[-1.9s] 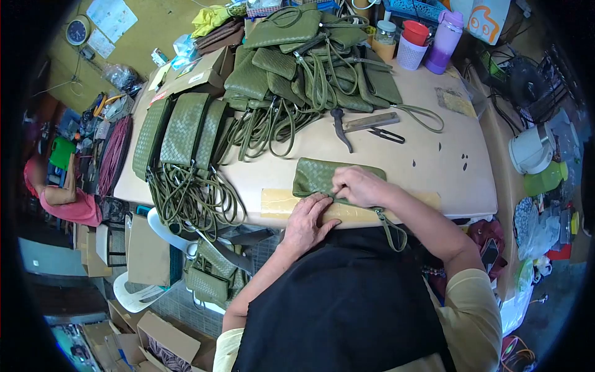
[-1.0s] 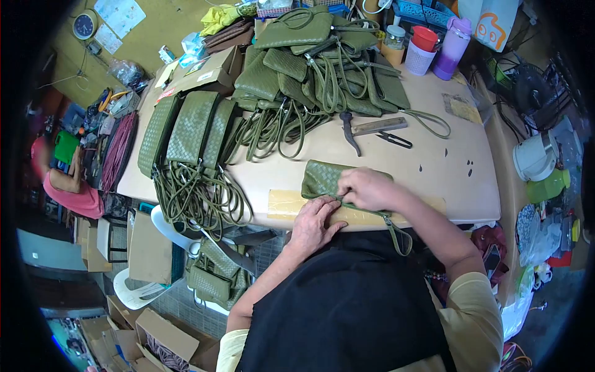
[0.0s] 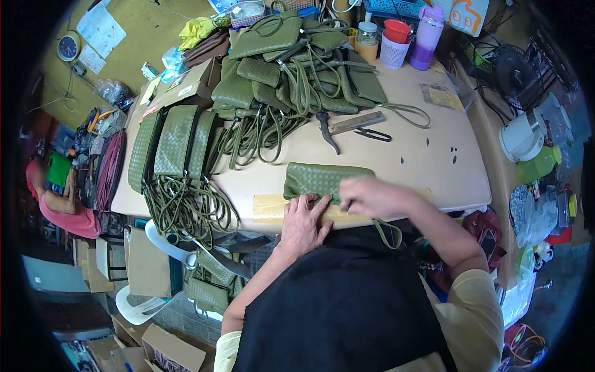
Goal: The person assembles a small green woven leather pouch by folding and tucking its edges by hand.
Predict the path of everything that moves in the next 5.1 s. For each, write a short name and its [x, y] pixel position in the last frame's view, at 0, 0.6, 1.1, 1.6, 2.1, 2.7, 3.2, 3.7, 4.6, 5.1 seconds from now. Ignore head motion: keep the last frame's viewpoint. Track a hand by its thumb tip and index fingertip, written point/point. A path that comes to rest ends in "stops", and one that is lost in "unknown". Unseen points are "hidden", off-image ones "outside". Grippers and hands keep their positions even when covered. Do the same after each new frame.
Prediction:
left hand: [328, 224]/[328, 196] [325, 211]/[322, 191] [308, 198]/[300, 195] [308, 197]/[299, 195] [293, 199]/[292, 194] [297, 215]/[297, 199] [295, 208]/[292, 199] [293, 203]/[289, 201] [298, 201]/[294, 200] [298, 202]/[294, 202]
right hand: [358, 206]/[357, 202] [353, 203]/[353, 196] [329, 199]/[329, 193] [340, 193]/[343, 186] [331, 185]/[330, 180] [309, 199]/[307, 193] [303, 202]/[301, 195] [299, 186]/[298, 179] [326, 185]/[323, 180] [329, 198]/[327, 193]

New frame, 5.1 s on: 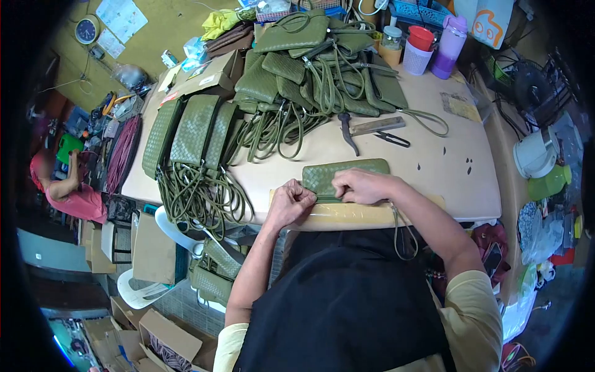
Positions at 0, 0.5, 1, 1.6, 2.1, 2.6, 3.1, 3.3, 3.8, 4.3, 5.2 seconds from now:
green woven leather pouch with wrist strap: [347, 181] [348, 180] [348, 179] [344, 188] [336, 191] [372, 166] [340, 179] [348, 180] [349, 181] stops
small dark metal tool: hidden hidden [436, 164] hidden hidden hidden hidden hidden [353, 174] hidden hidden
left hand: [314, 200]/[310, 199] [314, 198]/[310, 200] [315, 201]/[311, 200] [293, 198]/[290, 201] [290, 208]/[282, 193] [350, 202]/[348, 163] [313, 202]/[307, 186] [320, 199]/[312, 189] [319, 194]/[318, 191] stops
right hand: [346, 198]/[344, 193] [397, 187]/[397, 182] [429, 174]/[428, 169] [406, 174]/[399, 165] [381, 198]/[387, 193] [327, 231]/[328, 208] [342, 204]/[340, 188] [351, 194]/[352, 187] [346, 184]/[344, 177] [338, 178]/[338, 175] [328, 187]/[326, 183]

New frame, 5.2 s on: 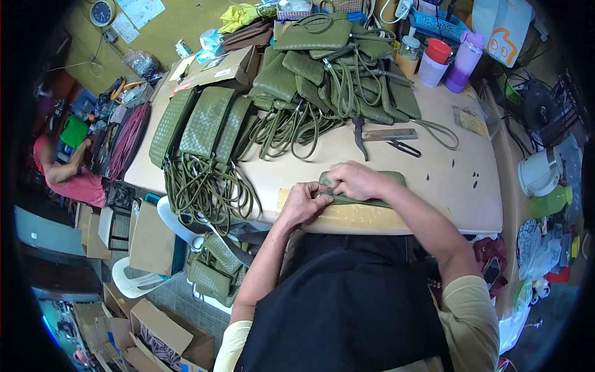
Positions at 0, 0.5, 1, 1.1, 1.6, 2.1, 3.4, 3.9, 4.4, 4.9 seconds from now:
left hand: [329, 199]/[327, 195] [331, 200]/[331, 187] [333, 197]/[326, 181] [332, 200]/[325, 184] [330, 201]/[324, 185] [330, 200]/[324, 189] [342, 199]/[337, 197] [346, 200]/[345, 193] [366, 200]/[359, 199] [366, 200]/[358, 200]
right hand: [339, 190]/[338, 186] [334, 190]/[330, 187] [327, 197]/[323, 192] [335, 193]/[333, 189] [341, 190]/[341, 185] [349, 200]/[349, 196] [390, 198]/[393, 193] [392, 205]/[397, 200] [387, 209]/[391, 204] [412, 206]/[416, 202]

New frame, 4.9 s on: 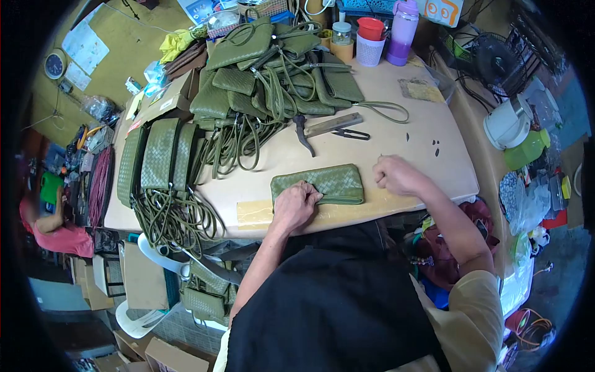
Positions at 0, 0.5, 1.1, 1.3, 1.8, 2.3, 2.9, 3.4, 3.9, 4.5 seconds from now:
green woven leather pouch with wrist strap: [318, 186] [316, 186] [315, 189] [314, 188] [313, 189] [314, 189] [315, 190] [290, 191] [284, 193] [281, 191]
left hand: [319, 195]/[312, 197] [319, 195]/[312, 196] [292, 209]/[285, 206] [289, 207]/[281, 207] [282, 218]/[277, 199] [283, 216]/[271, 195] [283, 215]/[274, 199] [248, 206]/[248, 200] [233, 208]/[228, 196] [245, 215]/[227, 192]
right hand: [369, 191]/[372, 186] [361, 196]/[364, 193] [344, 200]/[347, 194] [339, 197]/[342, 191] [327, 195]/[328, 192] [291, 202]/[290, 198] [286, 209]/[289, 207] [366, 179]/[359, 164] [330, 196]/[334, 181] [333, 190]/[339, 177]

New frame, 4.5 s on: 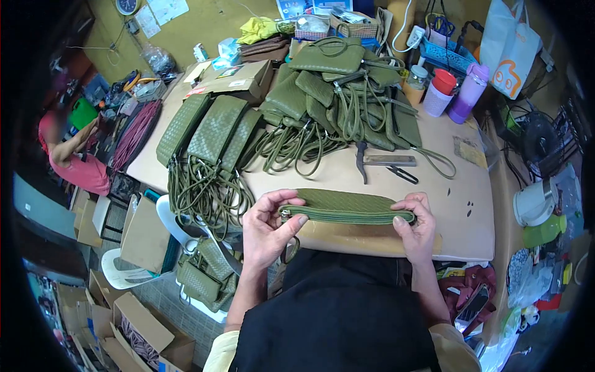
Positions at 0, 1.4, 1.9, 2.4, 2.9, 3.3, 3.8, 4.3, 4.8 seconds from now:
green woven leather pouch with wrist strap: [346, 207] [374, 194] [341, 188] [360, 221] [357, 228] [348, 214] [347, 206] [345, 210] [357, 217]
small dark metal tool: hidden [426, 205] hidden hidden hidden [406, 175] [413, 177] stops
left hand: [306, 218]/[293, 191] [326, 238]/[330, 199] [326, 182]/[310, 173] [331, 207]/[328, 214] [331, 213]/[334, 219] [316, 198]/[319, 202] [300, 203]/[305, 207] [307, 203]/[299, 193] [319, 210]/[320, 204]
right hand: [390, 220]/[395, 211] [396, 211]/[408, 202] [360, 218]/[373, 191] [388, 231]/[398, 219] [386, 239]/[395, 226] [410, 186]/[406, 177] [391, 214]/[396, 204] [381, 198]/[389, 193] [397, 204]/[398, 199]

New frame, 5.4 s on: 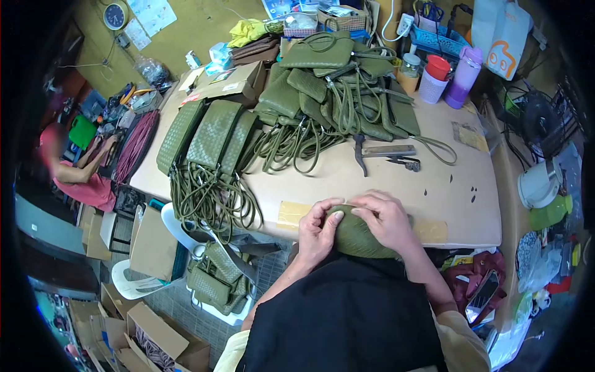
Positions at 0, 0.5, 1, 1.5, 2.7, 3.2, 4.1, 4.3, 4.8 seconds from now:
green woven leather pouch with wrist strap: [361, 233] [355, 189] [344, 180] [334, 202] [339, 231] [334, 222] stops
left hand: [337, 210]/[339, 205] [338, 224]/[328, 208] [340, 236]/[339, 217] [307, 214]/[303, 209] [318, 213]/[333, 205] [318, 211]/[337, 200] [319, 207]/[335, 198] [321, 208]/[337, 198] [324, 222]/[332, 204]
right hand: [361, 207]/[363, 195] [381, 156]/[376, 157] [361, 210]/[367, 180] [357, 233]/[358, 196] [342, 217]/[337, 204] [338, 215]/[337, 194] [336, 200]/[340, 198] [337, 197]/[344, 196] [343, 198]/[348, 192]

